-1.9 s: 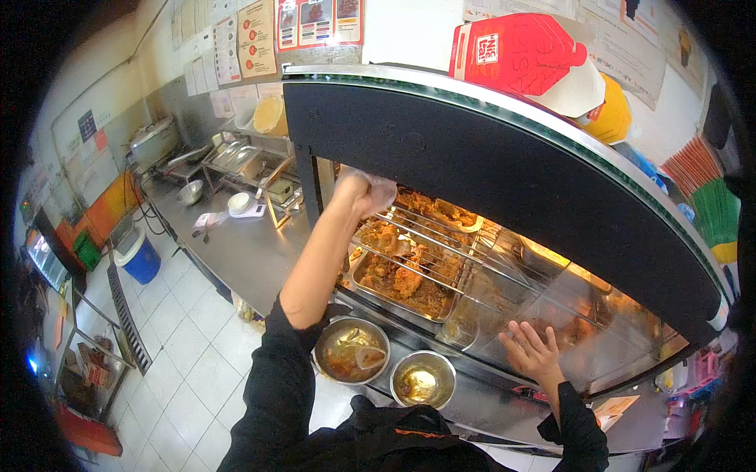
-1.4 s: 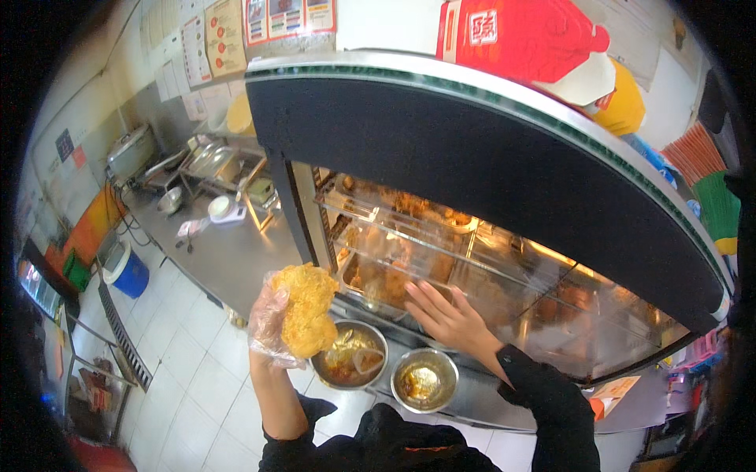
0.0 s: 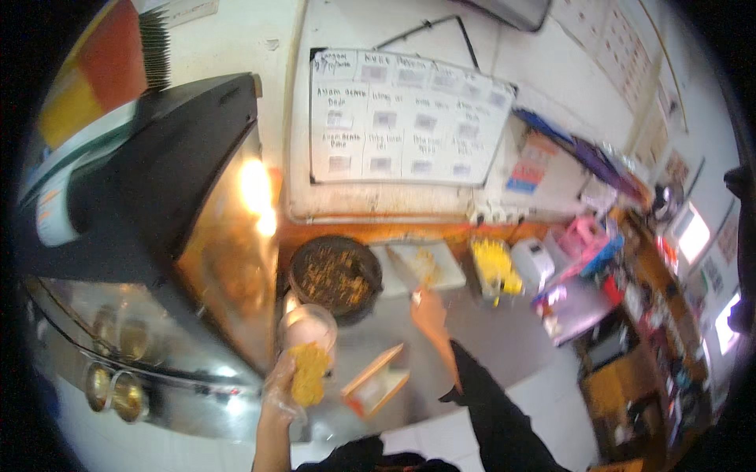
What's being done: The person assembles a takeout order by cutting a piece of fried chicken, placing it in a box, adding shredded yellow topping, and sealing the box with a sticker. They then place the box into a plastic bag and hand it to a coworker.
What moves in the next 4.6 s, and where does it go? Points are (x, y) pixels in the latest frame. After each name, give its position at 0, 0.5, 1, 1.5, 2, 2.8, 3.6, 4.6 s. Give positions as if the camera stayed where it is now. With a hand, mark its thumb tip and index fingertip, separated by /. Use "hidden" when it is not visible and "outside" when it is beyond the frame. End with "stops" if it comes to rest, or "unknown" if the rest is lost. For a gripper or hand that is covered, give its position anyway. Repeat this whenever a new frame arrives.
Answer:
breaded fried chicken fillet: (310, 373) (414, 264) (414, 266) (411, 274) (412, 269) (415, 267) (420, 268) (414, 275)
white-handled knife: (409, 277) (444, 253) (433, 245) (426, 258) (417, 257) (429, 255) (430, 260) (462, 260)
left hand: (295, 360)/(306, 346) (408, 262)/(406, 252) (395, 250)/(396, 243) (393, 272)/(403, 258) (395, 270)/(402, 260) (402, 266)/(411, 254) (409, 271)/(419, 256) (404, 283)/(413, 276)
right hand: (414, 302)/(418, 292) (448, 294)/(451, 287) (439, 282)/(440, 280) (429, 290)/(428, 288) (426, 289)/(427, 290) (440, 285)/(438, 283) (445, 289)/(441, 280) (472, 287)/(474, 288)

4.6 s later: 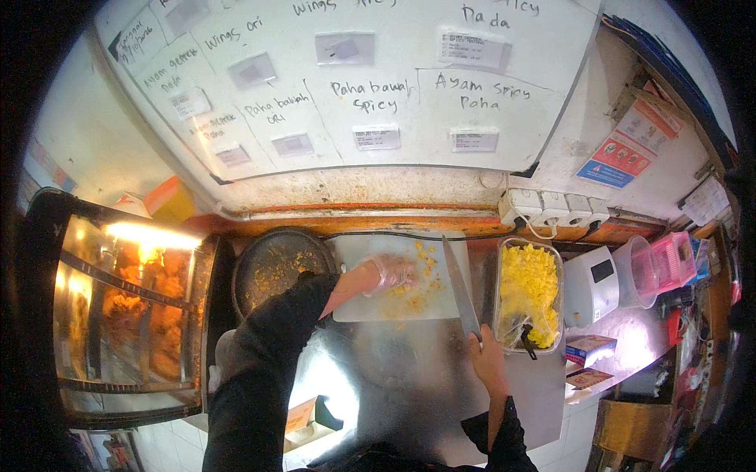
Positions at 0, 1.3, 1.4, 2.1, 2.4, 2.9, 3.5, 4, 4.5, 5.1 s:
breaded fried chicken fillet: (408, 281) (296, 429) (316, 462) (346, 410) (343, 417) stops
orange and white takeout box: (310, 425) (307, 425) (297, 411) (320, 405) (306, 432) (310, 433) (317, 427) (314, 430) (314, 430) (333, 425)
white-handled knife: (463, 297) (439, 296) stops
black serving scoop: (527, 339) (527, 339) (527, 339) (527, 339) (527, 339) hidden hidden hidden hidden (514, 314)
left hand: (392, 289)/(410, 278) (299, 430)/(314, 396) (315, 459)/(331, 434) (341, 417)/(334, 410) (296, 430)/(284, 414) outside/(349, 456) (299, 451)/(302, 445) (135, 456)/(122, 440) unknown
right hand: (472, 335)/(478, 334) (322, 419)/(325, 386) (326, 410)/(320, 385) (359, 404)/(354, 382) (327, 471)/(310, 444) (341, 433)/(337, 438) (293, 457)/(281, 449) (298, 466)/(288, 457) outside/(307, 468) (525, 328)/(526, 312)

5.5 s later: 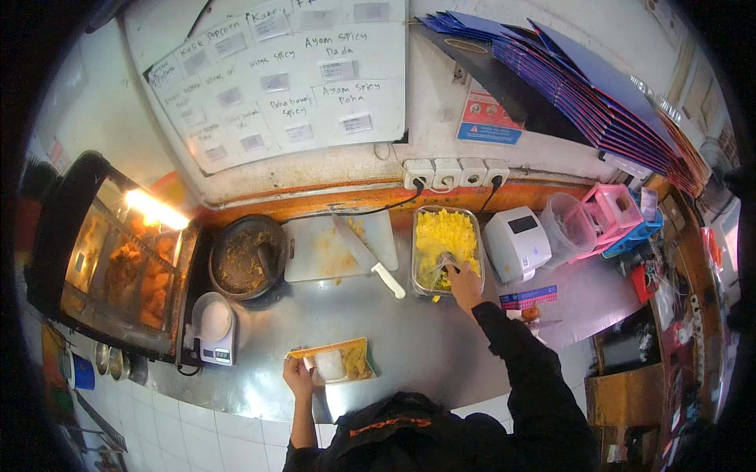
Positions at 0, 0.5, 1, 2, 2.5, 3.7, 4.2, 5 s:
orange and white takeout box: (332, 362) (340, 361) (341, 362) (343, 364) (344, 363) (339, 358) (343, 350) (344, 353)
white paper order receipt: (307, 362) (310, 356) (309, 355) (309, 355) (309, 356) (302, 365) (306, 385) (278, 395)
black serving scoop: (446, 264) (449, 272) (439, 273) (436, 273) (430, 280) (379, 364) (327, 368) (421, 300)
scoopful of shredded yellow topping: hidden hidden hidden hidden (422, 277) (380, 358) (330, 362) (322, 372)
left hand: (301, 360)/(301, 350) (307, 358)/(308, 347) (307, 356)/(309, 347) (308, 358)/(308, 347) (309, 358)/(310, 349) (311, 370)/(315, 367) (308, 372)/(306, 351) (272, 386)/(253, 372)
right hand: (456, 277)/(452, 264) (454, 278)/(454, 268) (443, 282)/(446, 274) (438, 282)/(440, 280) (441, 276)/(449, 285) (402, 360)/(405, 370) (339, 371)/(339, 370) (442, 306)/(439, 318)

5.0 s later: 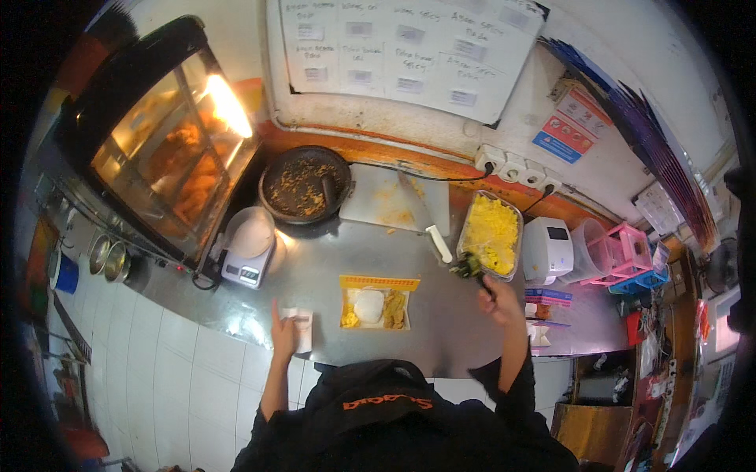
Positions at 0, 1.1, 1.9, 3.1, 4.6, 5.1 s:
breaded fried chicken fillet: (396, 309) (433, 351) (568, 436) (623, 326) stops
orange and white takeout box: (377, 302) (424, 341) (560, 424) (650, 321) stops
white paper order receipt: (299, 329) (363, 316) (617, 371) (579, 244) (640, 318) (670, 312)
black serving scoop: (470, 267) (488, 256) (488, 256) hidden hidden hidden
scoopful of shredded yellow topping: (350, 316) (391, 345) (551, 414) (608, 332) stops
left hand: (293, 319)/(275, 300) (361, 337)/(364, 300) (610, 378)/(625, 362) (582, 239)/(578, 241) (640, 327)/(638, 309) (666, 324)/(670, 303)
right hand: (486, 278)/(480, 288) (457, 341)/(453, 336) (572, 440)/(567, 436) (647, 279)/(649, 275) (633, 313)/(635, 309) (661, 314)/(657, 311)

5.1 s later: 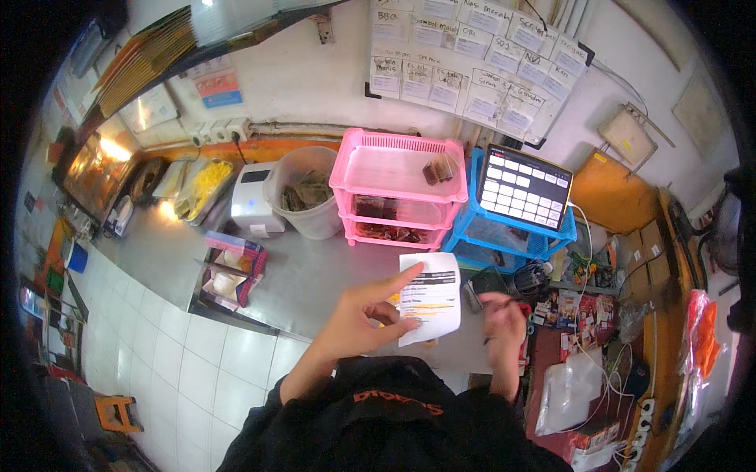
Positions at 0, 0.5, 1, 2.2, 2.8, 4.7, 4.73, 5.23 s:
orange and white takeout box: (395, 307) (395, 307) (395, 307) (395, 307) (395, 307) (410, 322) stops
white paper order receipt: (429, 297) (370, 296) (365, 295) (421, 284) (345, 269) (375, 282) stops
black pen: (510, 302) (455, 331) (419, 343) (546, 306) hidden hidden hidden hidden
left hand: (410, 329)/(415, 267) (345, 304)/(381, 239) (331, 296)/(380, 245) (391, 271)/(440, 230) (340, 256)/(354, 248) (380, 311)/(387, 323) (380, 315)/(384, 326) (392, 344)/(383, 312)
right hand: (498, 310)/(491, 303) (446, 300)/(420, 309) (395, 325)/(384, 324) (543, 305)/(543, 306) (539, 306)/(538, 308) (435, 344)/(440, 328) (437, 344)/(441, 331) (429, 329)/(443, 330)

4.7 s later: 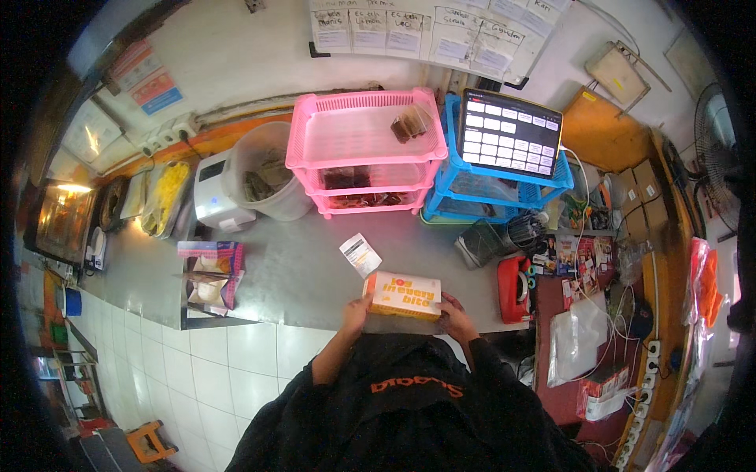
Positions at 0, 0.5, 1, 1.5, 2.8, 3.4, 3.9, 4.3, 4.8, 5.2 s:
orange and white takeout box: (403, 295) (410, 294) (432, 291) (442, 289) stops
white paper order receipt: (360, 254) (360, 254) (360, 254) (360, 254) (360, 254) (353, 249) (352, 255) (423, 292) (422, 298) (424, 299)
left hand: (371, 289)/(378, 298) (389, 316)/(374, 283) (398, 318)/(410, 272) (410, 314)/(410, 268) (420, 319)/(417, 278) (359, 255)/(338, 242) (359, 255)/(348, 243) (416, 296)/(420, 279) (418, 309)/(416, 285) (412, 319)/(416, 284)
right hand: (435, 309)/(438, 293) (425, 294)/(440, 291) (527, 302)/(529, 303) (518, 330)/(521, 335) (505, 303)/(507, 300) (523, 326)/(522, 332) (529, 334)/(528, 338) (516, 327)/(517, 330) (526, 337)/(522, 338) (513, 345)/(515, 347)

